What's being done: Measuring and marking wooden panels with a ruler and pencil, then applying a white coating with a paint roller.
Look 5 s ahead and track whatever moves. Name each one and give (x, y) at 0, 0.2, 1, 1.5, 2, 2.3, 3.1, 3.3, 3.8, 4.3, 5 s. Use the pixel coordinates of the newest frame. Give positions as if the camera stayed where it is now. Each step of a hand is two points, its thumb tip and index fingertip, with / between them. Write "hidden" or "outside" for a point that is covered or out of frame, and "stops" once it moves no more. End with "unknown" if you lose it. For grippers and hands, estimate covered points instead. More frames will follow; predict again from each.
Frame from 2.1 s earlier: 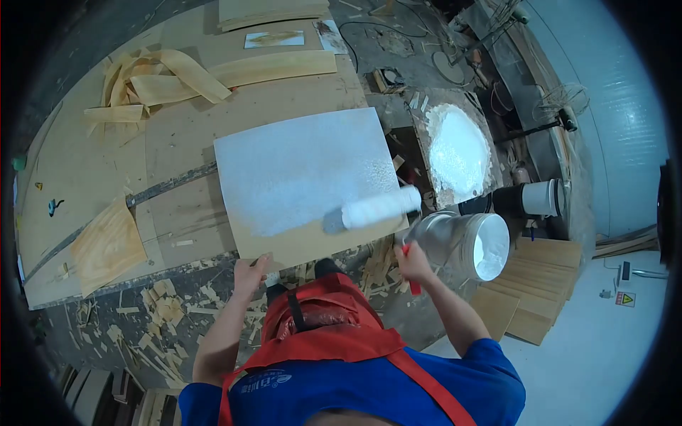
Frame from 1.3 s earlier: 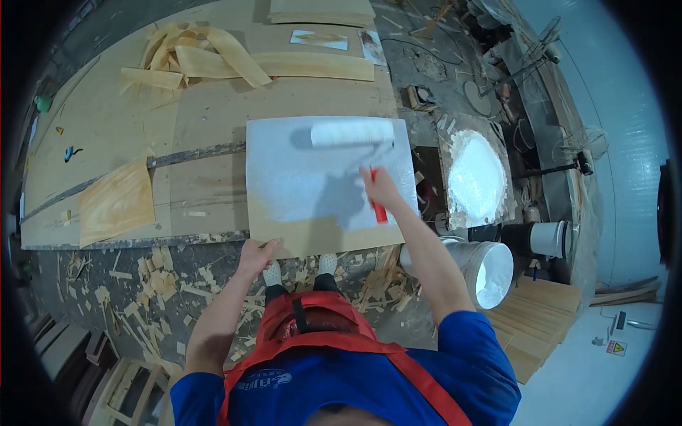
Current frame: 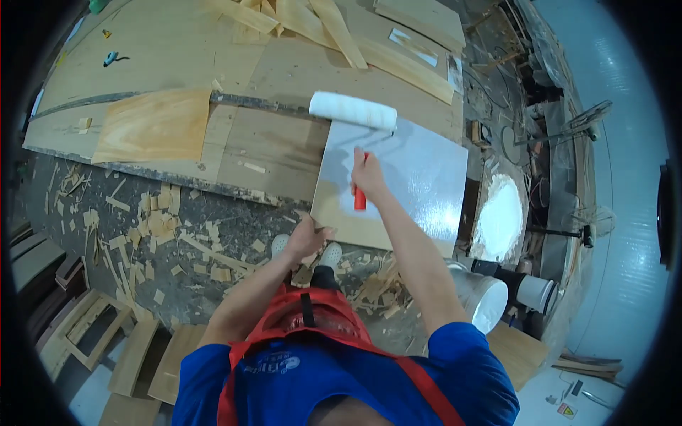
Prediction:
white paint roller with red handle: (357, 113) (348, 215) (338, 207) (352, 227) (434, 252) (322, 223) (444, 181) (431, 254) (426, 271) (356, 229) (366, 210)
left hand: (327, 230)/(314, 222) (268, 219)/(265, 220) (261, 168)/(255, 170) (257, 165)/(251, 170) (253, 166)/(246, 170) (251, 165)/(245, 166) (248, 166)/(241, 169) (248, 165)/(241, 169) (255, 162)/(247, 166) (256, 169)/(249, 172) (261, 172)/(255, 177)
right hand: (359, 156)/(358, 168) (358, 257)/(360, 253) (380, 242)/(392, 238) (399, 242)/(406, 236) (459, 264)/(464, 258) (377, 236)/(384, 230) (444, 222)/(447, 232) (430, 279)/(432, 287) (428, 302)/(428, 311) (401, 241)/(410, 235) (404, 229)/(411, 227)

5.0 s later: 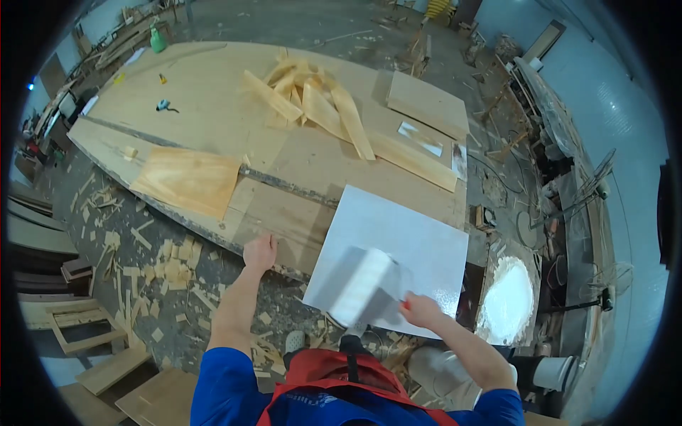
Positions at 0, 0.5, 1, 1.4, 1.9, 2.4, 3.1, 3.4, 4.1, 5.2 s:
white paint roller with red handle: (364, 285) (448, 307) (371, 251) (430, 270) (366, 216) (453, 273) (369, 276) (370, 181) (369, 325) (378, 188)
left hand: (272, 237)/(267, 242) (272, 237)/(268, 241) (268, 235)/(265, 239) (270, 239)/(266, 243) (261, 238)/(256, 243) (263, 232)/(258, 236) (269, 235)/(264, 237) (269, 236)/(263, 240) (303, 215)/(309, 228) (272, 269)/(290, 282)
right hand: (400, 306)/(409, 304) (473, 320)/(481, 322) (415, 264)/(424, 262) (464, 285)/(470, 283) (411, 225)/(418, 225) (451, 309)/(457, 318) (369, 315)/(370, 315) (368, 209)/(369, 221) (372, 369)/(373, 371) (374, 218)/(371, 230)

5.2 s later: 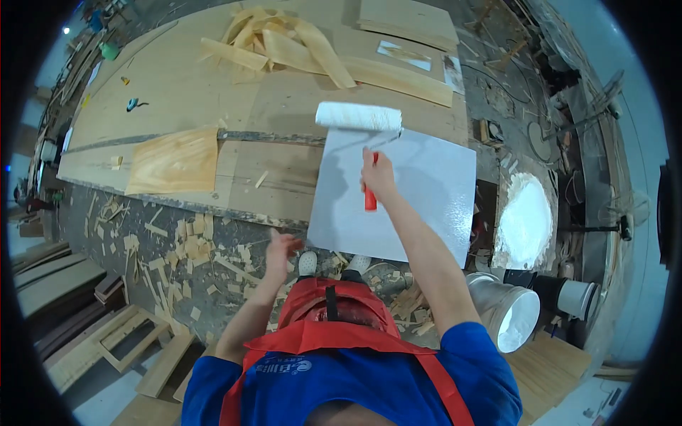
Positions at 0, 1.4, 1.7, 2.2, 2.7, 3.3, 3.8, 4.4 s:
white paint roller with red handle: (362, 119) (461, 230) (509, 220) (512, 234) stops
left hand: (273, 227)/(294, 234) (288, 253)/(296, 256) (295, 287)/(288, 282) (301, 287)/(301, 295) (256, 300)/(264, 308) (221, 304)/(226, 307) (203, 286)/(210, 290) (140, 221)/(146, 224)
right hand: (363, 152)/(364, 165) (448, 284)/(443, 286) (488, 256)/(484, 263) (499, 247)/(496, 251) (400, 250)/(408, 264) (249, 191)/(255, 196) (208, 133)/(214, 122) (218, 138)/(226, 124)

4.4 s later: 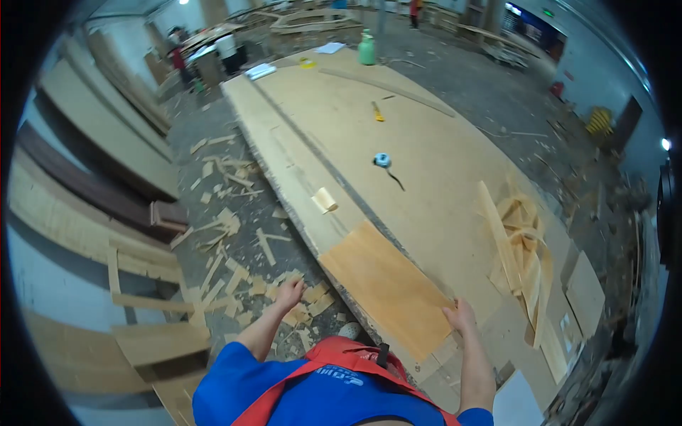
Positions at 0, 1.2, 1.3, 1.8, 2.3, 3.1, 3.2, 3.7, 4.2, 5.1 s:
thin wood veneer sheet: (388, 289) (390, 289) (391, 287) (388, 289) (390, 288) (391, 288) (390, 288) (389, 286) (389, 286) (407, 281)
left hand: (302, 283)/(303, 288) (426, 304)/(425, 312) (429, 304)/(429, 312) (430, 308)/(430, 314) (432, 307)/(432, 312) (434, 307)/(433, 311) (434, 307)/(433, 311) (434, 308)/(432, 312) (434, 308)/(431, 312) (433, 270)/(429, 276)
right hand: (445, 310)/(456, 301) (432, 313)/(434, 317) (439, 312)/(439, 314) (436, 320)/(439, 317) (440, 318)/(442, 316) (443, 316)/(444, 314) (443, 316)/(444, 315) (442, 318)/(442, 317) (444, 317)/(444, 316) (413, 345)/(426, 332)

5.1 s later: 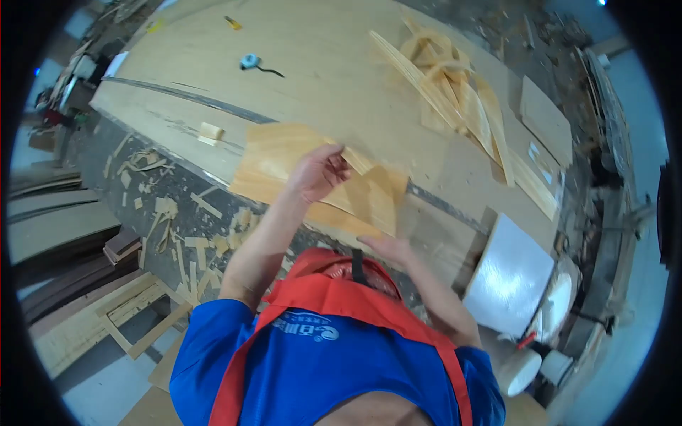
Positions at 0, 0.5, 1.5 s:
thin wood veneer sheet: (318, 170) (314, 158) (425, 213)
left hand: (341, 145)/(340, 155) (346, 211)/(357, 224) (339, 155)/(376, 143)
right hand: (368, 235)/(378, 213) (387, 164)/(395, 153) (537, 271)/(535, 256)

